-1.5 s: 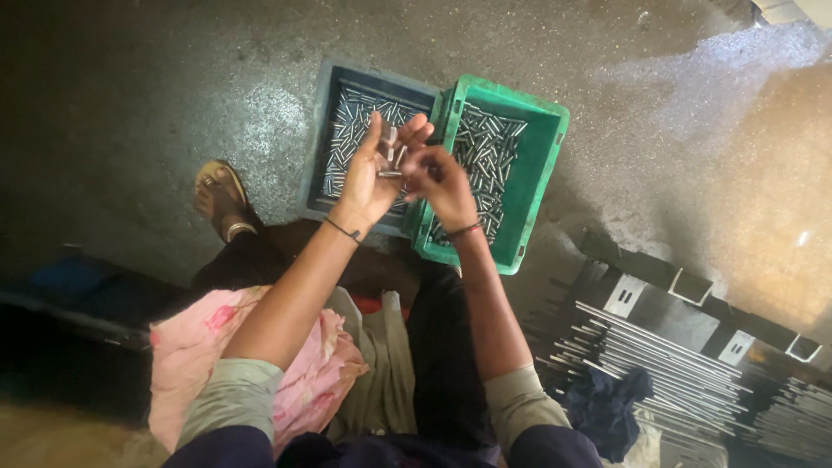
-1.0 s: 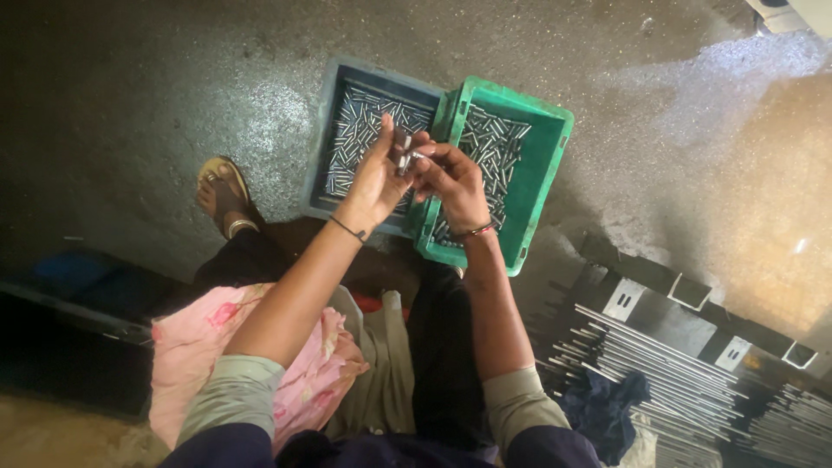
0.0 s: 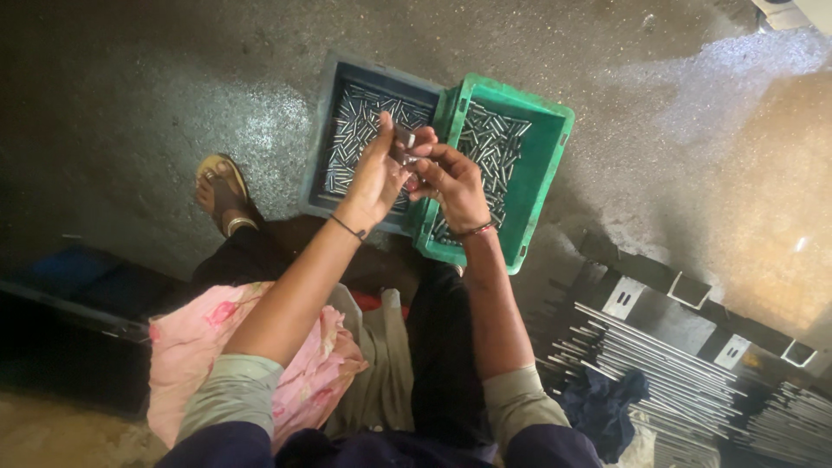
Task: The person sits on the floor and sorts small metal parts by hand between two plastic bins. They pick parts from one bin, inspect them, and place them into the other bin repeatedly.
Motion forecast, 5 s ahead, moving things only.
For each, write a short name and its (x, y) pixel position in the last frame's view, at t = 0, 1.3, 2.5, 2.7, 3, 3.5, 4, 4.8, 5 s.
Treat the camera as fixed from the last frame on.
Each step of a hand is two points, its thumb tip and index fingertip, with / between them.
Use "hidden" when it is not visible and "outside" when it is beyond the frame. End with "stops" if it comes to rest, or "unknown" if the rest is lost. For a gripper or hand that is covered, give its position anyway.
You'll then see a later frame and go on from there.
small metal gauge block: (403, 139) (381, 131) (383, 144) (395, 182) (386, 212) (375, 213) (367, 209) (461, 173) (498, 174)
handful of short steel pins: hidden hidden hidden (455, 217) (493, 204) (508, 194) (544, 182) (559, 212) (567, 218)
left hand: (378, 118)/(417, 137) (356, 126)/(383, 133) (362, 133)/(381, 146) (378, 169)/(391, 181) (367, 190)/(380, 197) (359, 197)/(373, 199) (352, 188)/(367, 195) (453, 153)/(468, 167) (493, 151)/(507, 166)
right hand: (425, 165)/(420, 154) (447, 173)/(470, 144) (440, 228)/(447, 208) (444, 229)/(450, 219) (482, 194)/(486, 191) (502, 187)/(508, 178) (558, 173)/(555, 164) (586, 198)/(579, 188) (591, 195)/(580, 200)

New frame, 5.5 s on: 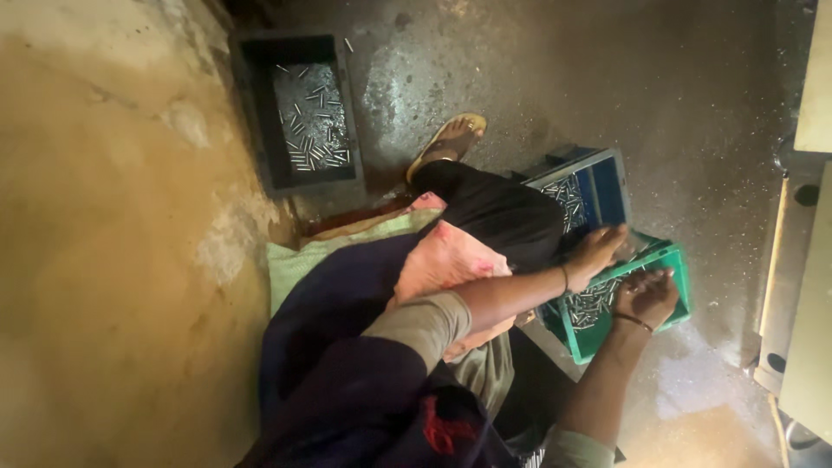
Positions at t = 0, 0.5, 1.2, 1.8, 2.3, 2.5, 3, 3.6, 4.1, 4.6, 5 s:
small metal gauge block: (627, 246) (585, 184) (522, 195) (517, 200) (489, 174) (493, 188) (509, 196) (490, 187) (508, 197) (491, 179) (494, 185)
handful of short steel pins: (611, 275) (580, 228) (531, 213) (536, 214) (540, 210) (536, 211) (523, 210) (528, 203) (516, 203) hidden hidden
left hand: (625, 223)/(630, 240) (575, 162)/(585, 178) (518, 168)/(521, 198) (523, 174)/(517, 194) (487, 151)/(483, 173) (497, 162)/(493, 183) (511, 167)/(504, 197) (488, 157)/(485, 182) (509, 168)/(503, 195) (483, 155)/(483, 181) (488, 162)/(488, 186)
right hand: (674, 271)/(664, 272) (602, 212)/(590, 209) (533, 208)/(535, 202) (523, 208)/(526, 202) (561, 199)/(542, 182) (552, 195)/(534, 186) (515, 205)/(514, 200) (523, 207)/(528, 192) (515, 204)/(515, 197) (557, 224)/(565, 218) (498, 272)/(524, 262)

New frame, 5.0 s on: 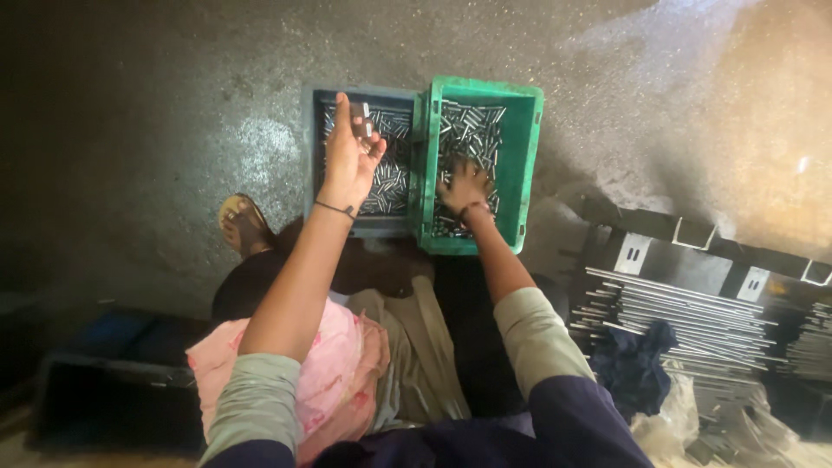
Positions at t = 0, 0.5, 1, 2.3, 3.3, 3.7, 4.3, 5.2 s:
small metal gauge block: (360, 120) (363, 121) (365, 120) (385, 127) (377, 129) (384, 132) (380, 129) (358, 121)
handful of short steel pins: hidden (450, 177) (487, 154) (382, 166) (371, 164) (375, 164) (374, 164) (359, 155)
left hand: (338, 97)/(354, 123) (341, 100)/(357, 124) (343, 100)/(360, 122) (363, 120)/(397, 133) (353, 110)/(377, 131) (361, 111)/(388, 133) (359, 107)/(386, 131) (334, 104)/(356, 125)
right hand: (437, 185)/(459, 162) (440, 182)/(443, 172) (507, 143)/(501, 139) (419, 133)/(413, 121) (418, 130)/(406, 113) (394, 147)/(399, 135) (401, 138)/(396, 126) (403, 138)/(396, 107)

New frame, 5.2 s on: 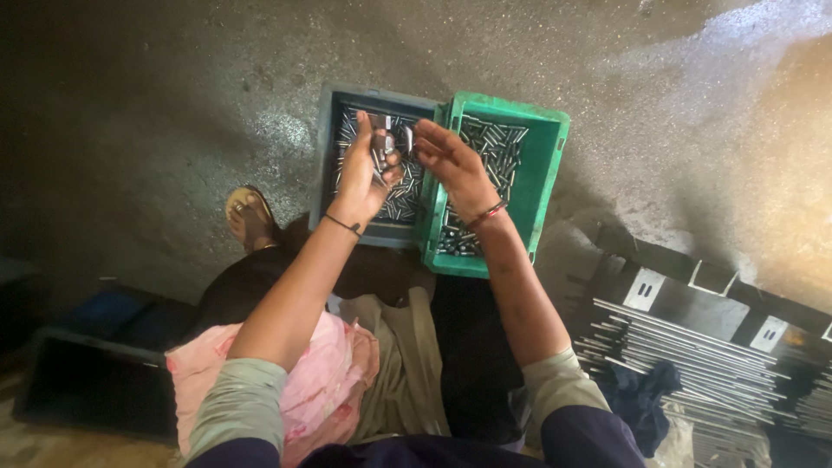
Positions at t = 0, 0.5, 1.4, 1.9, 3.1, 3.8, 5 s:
small metal gauge block: (382, 133) (404, 143) (399, 137) (413, 144) stops
handful of short steel pins: (380, 166) (392, 175) (391, 173) (398, 177) stops
left hand: (359, 113)/(380, 136) (383, 119)/(406, 144) (374, 115)/(398, 141) (390, 121)/(410, 145) (394, 124)/(416, 153) (388, 125)/(412, 144) (396, 123)/(416, 145)
right hand: (426, 154)/(422, 122) (419, 160)/(427, 138) (429, 149)/(429, 145) (443, 134)/(430, 134) (426, 152)/(430, 147) (411, 167)/(419, 135) (431, 151)/(425, 139)

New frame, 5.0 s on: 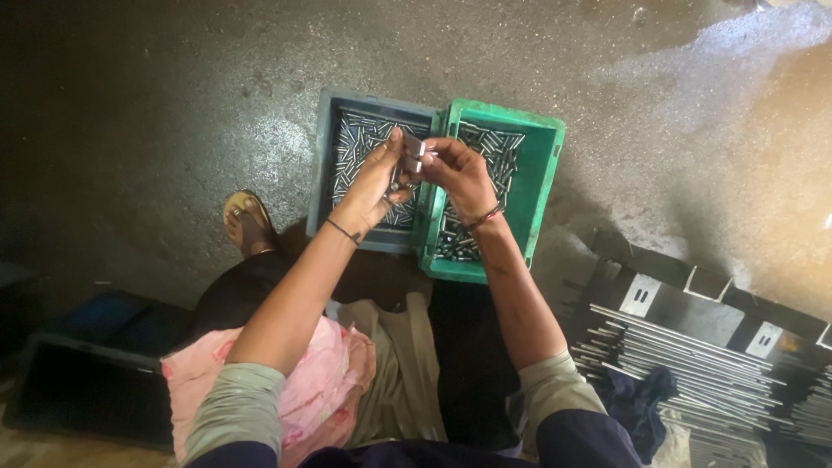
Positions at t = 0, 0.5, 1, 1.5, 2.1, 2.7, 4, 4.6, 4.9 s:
small metal gauge block: (412, 153) (374, 128) (390, 140) (403, 154) (408, 161) (401, 154) (404, 159) (393, 148) (393, 147)
handful of short steel pins: (393, 186) (379, 170) (389, 174) (396, 181) (400, 189) (399, 185) (400, 185) (390, 179) (393, 180)
left hand: (393, 130)/(412, 152) (350, 126)/(374, 136) (366, 125)/(394, 151) (385, 127)/(410, 152) (393, 132)/(418, 156) (377, 129)/(400, 157) (387, 132)/(406, 162) (370, 128)/(393, 149) (374, 130)/(395, 154)
right hand: (427, 158)/(421, 146) (385, 189)/(398, 171) (423, 162)/(412, 146) (424, 157)/(419, 150) (423, 156)/(419, 153) (433, 155)/(421, 160) (422, 160)/(414, 154) (389, 197)/(398, 184) (410, 180)/(412, 172)

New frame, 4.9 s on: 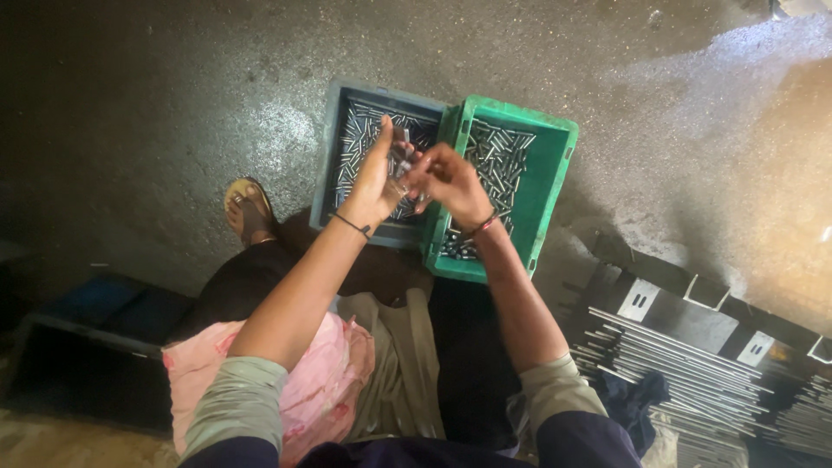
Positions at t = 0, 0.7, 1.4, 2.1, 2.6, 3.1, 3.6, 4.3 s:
small metal gauge block: (399, 140) (399, 142) (406, 148) (401, 146) (406, 147) (410, 148) (407, 151) (408, 156)
left hand: (381, 123)/(401, 147) (378, 117)/(405, 137) (389, 118)/(407, 143) (384, 117)/(421, 136) (386, 119)/(405, 145) (392, 120)/(420, 143) (392, 120)/(429, 138) (393, 126)/(427, 145)
right hand: (415, 175)/(418, 166) (439, 146)/(428, 156) (427, 159)/(419, 146) (437, 150)/(430, 150) (423, 164)/(420, 160) (433, 153)/(422, 157) (425, 164)/(424, 155) (423, 156)/(419, 154)

